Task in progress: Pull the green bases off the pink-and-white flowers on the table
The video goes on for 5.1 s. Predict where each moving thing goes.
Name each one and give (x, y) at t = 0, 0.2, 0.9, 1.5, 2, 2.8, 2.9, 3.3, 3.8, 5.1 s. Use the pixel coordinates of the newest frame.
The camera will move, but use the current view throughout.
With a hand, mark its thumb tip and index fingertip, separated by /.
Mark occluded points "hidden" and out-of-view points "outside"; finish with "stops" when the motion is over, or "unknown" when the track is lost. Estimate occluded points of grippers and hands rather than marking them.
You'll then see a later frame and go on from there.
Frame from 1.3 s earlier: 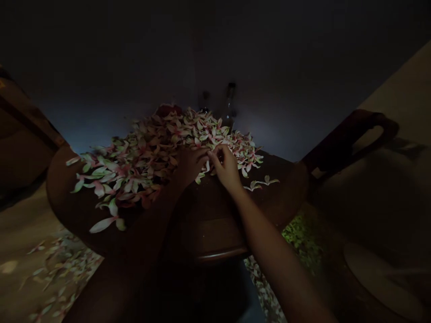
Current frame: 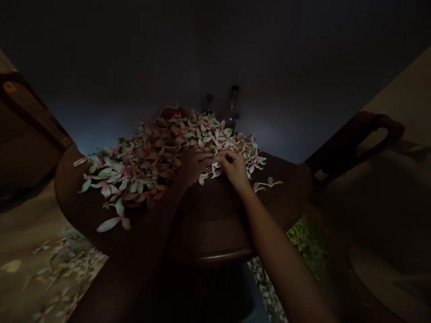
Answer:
pink-and-white flower: (215, 164) (215, 164) (251, 159) hidden hidden hidden hidden hidden hidden hidden
pink-and-white flower: hidden hidden hidden (216, 181) (206, 197) (201, 212) (199, 212) (197, 210) (193, 207) hidden
left hand: (214, 159)/(215, 159) (212, 158)/(214, 158) (178, 141)/(182, 146) (214, 158)/(218, 158) (202, 192)/(205, 188) (199, 205)/(198, 210) (198, 204)/(196, 213) (195, 199)/(192, 211) (193, 198)/(188, 210) unknown
right hand: (215, 155)/(216, 158) (215, 156)/(215, 158) (263, 147)/(260, 144) (215, 154)/(219, 152) (203, 190)/(206, 183) (202, 202)/(202, 201) (202, 203)/(201, 203) (199, 205)/(198, 204) (201, 208)/(200, 210) unknown

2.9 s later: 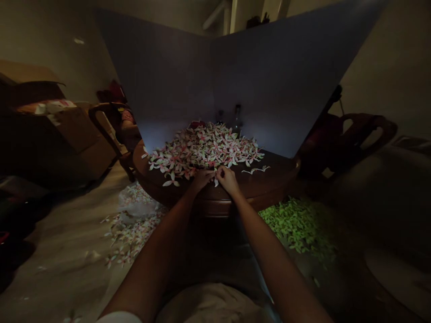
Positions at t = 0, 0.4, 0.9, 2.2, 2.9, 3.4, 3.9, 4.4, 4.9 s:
pink-and-white flower: (215, 179) (214, 178) (212, 174) hidden hidden hidden (214, 171) (216, 173) (244, 171)

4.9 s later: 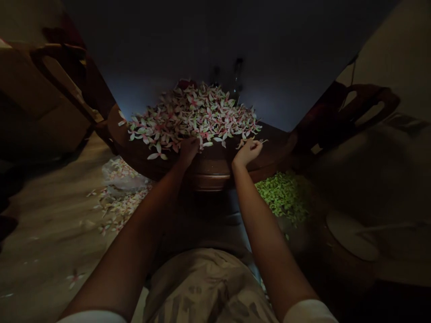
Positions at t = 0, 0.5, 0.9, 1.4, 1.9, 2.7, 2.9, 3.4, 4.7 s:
pink-and-white flower: (242, 144) (245, 154) stops
pink-and-white flower: hidden (211, 152) (211, 153) (212, 153) (212, 153) (212, 151) (211, 149) (230, 144) (241, 146)
left hand: (199, 140)/(200, 146) (210, 150)/(211, 148) (211, 150)/(212, 149) (211, 150)/(213, 149) (211, 148)/(211, 152) (208, 145)/(209, 151) (204, 144)/(205, 149) (193, 136)/(194, 140) (208, 144)/(210, 148)
right hand: (253, 139)/(250, 141) (210, 143)/(212, 148) (212, 144)/(214, 147) (212, 145)/(213, 147) (212, 146)/(212, 148) (213, 146)/(212, 147) (214, 147)/(214, 147) (237, 138)/(234, 140) (213, 142)/(212, 144)

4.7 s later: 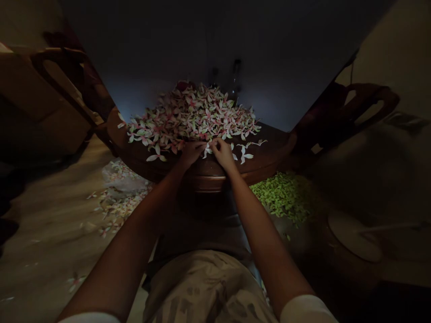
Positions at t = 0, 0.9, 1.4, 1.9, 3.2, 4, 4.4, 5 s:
pink-and-white flower: (207, 150) (207, 151) (223, 145) hidden hidden hidden hidden hidden
left hand: (206, 145)/(208, 149) (207, 146)/(208, 148) (193, 136)/(195, 141) (207, 146)/(208, 145) (207, 145)/(208, 146) (203, 141)/(203, 145) (209, 148)/(209, 147) (207, 147)/(208, 146)
right hand: (211, 143)/(211, 145) (212, 148)/(209, 147) (230, 139)/(228, 140) (211, 143)/(212, 146) (210, 145)/(209, 148) (229, 139)/(232, 136) (211, 143)/(213, 146) (211, 144)/(211, 146)

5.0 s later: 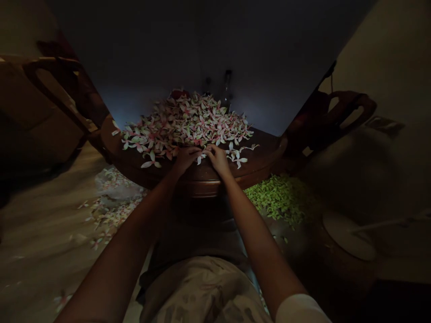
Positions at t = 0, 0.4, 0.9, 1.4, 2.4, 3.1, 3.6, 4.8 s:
pink-and-white flower: (242, 149) (242, 149) (242, 149) (242, 149) (242, 149) (242, 149) (242, 149) (250, 157)
pink-and-white flower: hidden hidden hidden hidden (204, 157) (272, 225) hidden hidden
left hand: (202, 152)/(202, 152) (201, 152)/(202, 151) (202, 152)/(203, 152) (192, 146)/(193, 149) (205, 154)/(205, 151) (199, 144)/(201, 146) (199, 144)/(201, 144) (200, 145)/(201, 150)
right hand: (205, 149)/(205, 152) (204, 150)/(204, 152) (205, 150)/(204, 152) (208, 151)/(206, 152) (205, 148)/(207, 150) (270, 221)/(272, 221) (273, 190)/(274, 185) (253, 167)/(246, 163)

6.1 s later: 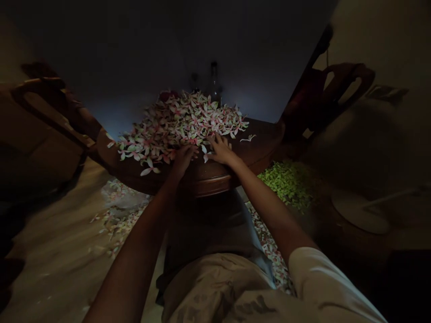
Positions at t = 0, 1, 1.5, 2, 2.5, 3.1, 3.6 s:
pink-and-white flower: (250, 138) (250, 138) (250, 138) (277, 194) hidden hidden hidden
pink-and-white flower: (151, 169) (151, 169) (151, 169) (151, 169) (151, 169) (152, 169) (197, 97)
left hand: (195, 147)/(197, 149) (195, 147)/(197, 151) (195, 147)/(197, 150) (194, 148)/(198, 150) (170, 153)/(170, 150) (150, 172)/(149, 169) (192, 103)/(191, 100)
right hand: (207, 157)/(206, 138) (267, 223)/(271, 230) (259, 135)/(263, 128) (276, 197)/(273, 196) (261, 211)/(262, 213) (244, 178)/(242, 175) (205, 99)/(203, 94)

